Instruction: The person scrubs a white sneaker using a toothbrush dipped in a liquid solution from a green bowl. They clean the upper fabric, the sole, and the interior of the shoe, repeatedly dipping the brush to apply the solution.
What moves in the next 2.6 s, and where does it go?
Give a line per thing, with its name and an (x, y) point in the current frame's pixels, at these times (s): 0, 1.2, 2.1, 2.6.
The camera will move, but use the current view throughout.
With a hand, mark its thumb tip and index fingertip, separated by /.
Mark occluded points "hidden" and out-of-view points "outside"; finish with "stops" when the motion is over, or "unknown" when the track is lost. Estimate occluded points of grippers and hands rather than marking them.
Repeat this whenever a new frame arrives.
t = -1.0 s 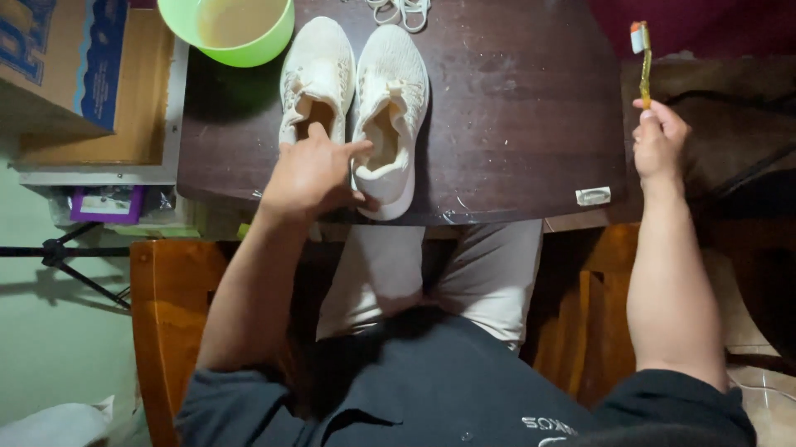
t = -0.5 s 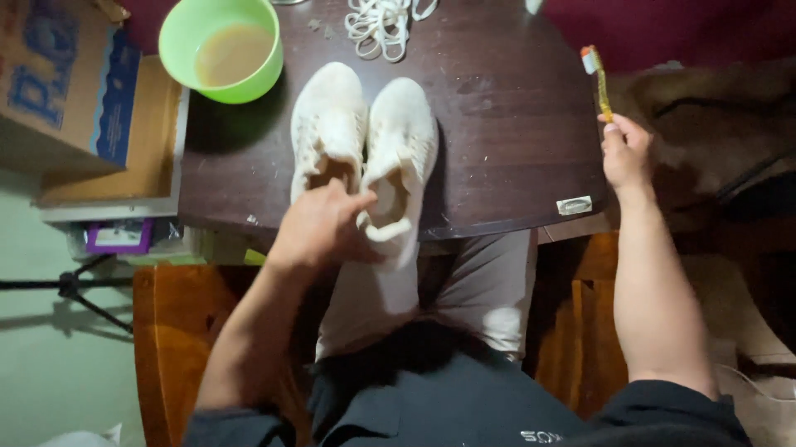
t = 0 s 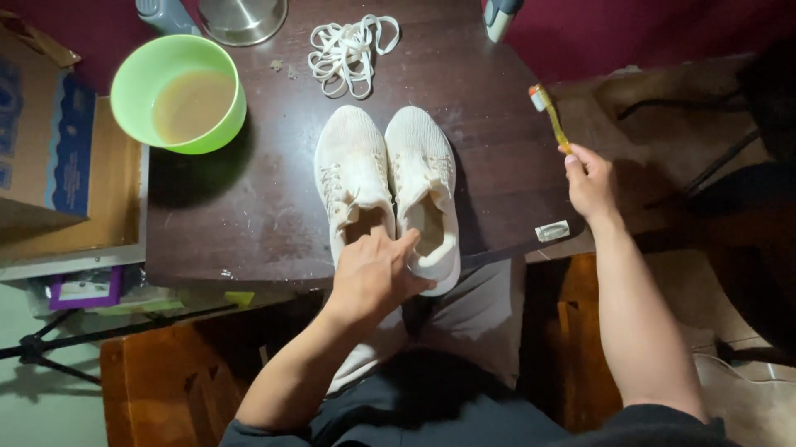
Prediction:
white knit sneaker (left foot): (356, 189) (356, 192) (348, 176) (330, 176)
white knit sneaker (right foot): (423, 196) (409, 183) (412, 184) (394, 179)
yellow toothbrush: (556, 125) (242, 45) (510, 105) (498, 96)
left hand: (428, 291)/(410, 248) (406, 243)/(418, 226) (393, 251)/(394, 223) (347, 276)/(338, 232)
right hand: (567, 157)/(558, 146) (272, 48)/(261, 40) (529, 131)/(527, 115) (515, 118)/(514, 101)

